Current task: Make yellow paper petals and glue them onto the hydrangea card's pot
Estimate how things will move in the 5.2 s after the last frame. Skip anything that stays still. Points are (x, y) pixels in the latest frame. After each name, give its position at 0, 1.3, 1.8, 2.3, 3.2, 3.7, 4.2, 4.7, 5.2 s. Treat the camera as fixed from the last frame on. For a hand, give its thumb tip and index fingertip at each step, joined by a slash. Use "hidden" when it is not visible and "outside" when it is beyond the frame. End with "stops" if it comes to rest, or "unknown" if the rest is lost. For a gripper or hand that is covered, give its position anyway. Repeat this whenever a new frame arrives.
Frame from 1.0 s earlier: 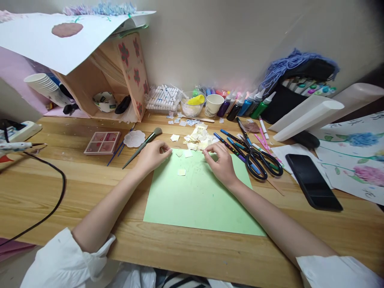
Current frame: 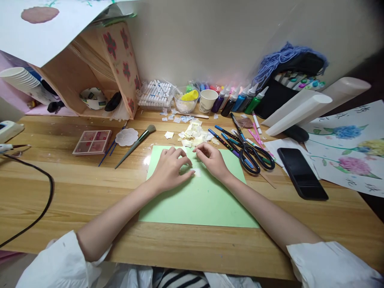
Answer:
small pale yellow paper square: (177, 170) (177, 170) (177, 170) (177, 170) (177, 170) (178, 169) (177, 168) (187, 160) (188, 168)
small pale yellow paper square: (195, 152) (190, 156) (188, 157) (190, 160) (176, 143) stops
left hand: (194, 171)/(191, 165) (188, 157)/(188, 158) (188, 156)/(185, 159) (187, 160)/(187, 162) (172, 148)/(173, 145) (175, 168)/(177, 169) (175, 164)/(175, 165) (188, 158)/(186, 159) (187, 168)/(187, 167)
right hand: (197, 151)/(195, 153) (195, 157)/(190, 157) (194, 161)/(187, 160) (194, 157)/(192, 159) (198, 150)/(194, 146) (195, 155)/(191, 156) (195, 155)/(192, 159) (189, 161)/(190, 161) (193, 155)/(194, 157)

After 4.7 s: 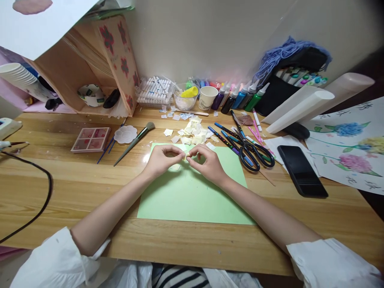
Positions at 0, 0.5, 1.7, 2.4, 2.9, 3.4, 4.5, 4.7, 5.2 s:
left hand: (187, 155)/(184, 156) (185, 165)/(186, 165) (184, 157)/(184, 158) (184, 158)/(185, 159) (184, 158)/(185, 158) (183, 157)/(185, 158) (185, 158)/(185, 158) stops

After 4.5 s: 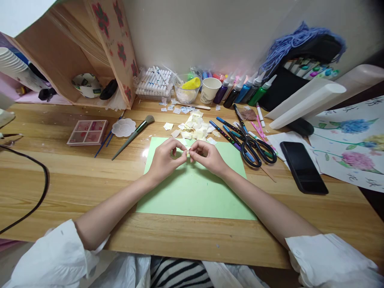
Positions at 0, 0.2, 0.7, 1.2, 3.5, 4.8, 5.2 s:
small pale yellow paper square: (188, 154) (188, 153) (189, 155) (189, 155) (182, 157) (194, 158) (192, 159)
left hand: (185, 152)/(186, 153) (185, 152)/(186, 153) (188, 153)/(187, 155) (187, 153)/(187, 155) (181, 156)/(181, 152) (186, 160)/(188, 161) (191, 163)/(186, 162)
right hand: (188, 153)/(190, 154) (187, 152)/(190, 154) (187, 152)/(191, 154) (188, 152)/(191, 152) (208, 145)/(203, 138) (197, 153)/(198, 156) (195, 155)/(192, 155)

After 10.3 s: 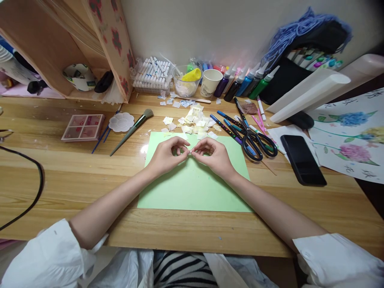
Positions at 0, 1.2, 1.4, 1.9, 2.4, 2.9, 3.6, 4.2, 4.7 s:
small pale yellow paper square: (190, 153) (191, 153) (192, 154) (190, 153) (191, 154) (184, 145) hidden hidden hidden
pile of pale yellow paper pieces: (196, 120) (196, 120) (196, 120) (196, 120) (196, 120) (196, 120) (191, 122) (189, 110) (175, 110)
left hand: (188, 152)/(189, 147) (189, 153)/(191, 149) (188, 153)/(190, 148) (188, 152)/(190, 147) (186, 152)/(190, 146) (179, 145)/(181, 142) (183, 140)/(176, 116) (185, 120)/(178, 101) (97, 90)/(110, 95)
right hand: (190, 154)/(196, 150) (192, 154)/(205, 149) (191, 154)/(205, 150) (191, 154)/(199, 149) (192, 152)/(201, 150) (199, 146)/(204, 144) (199, 142)/(197, 127) (195, 123)/(194, 130) (189, 115)/(188, 127)

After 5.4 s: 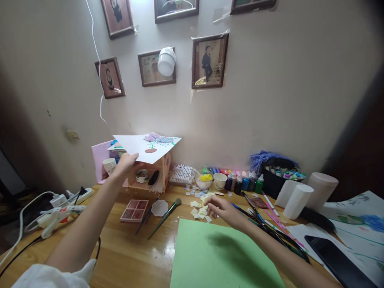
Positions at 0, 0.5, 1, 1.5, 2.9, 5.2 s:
hydrangea card with brown pot: (164, 157) (175, 165) (218, 231) (179, 269) outside hidden
green-handled makeup brush: (166, 218) (166, 218) (166, 218) hidden (168, 215) (146, 207)
right hand: (207, 203)/(206, 208) (198, 180)/(191, 179) (248, 248)/(237, 235) (219, 253)/(214, 249) (179, 207)/(174, 208) outside

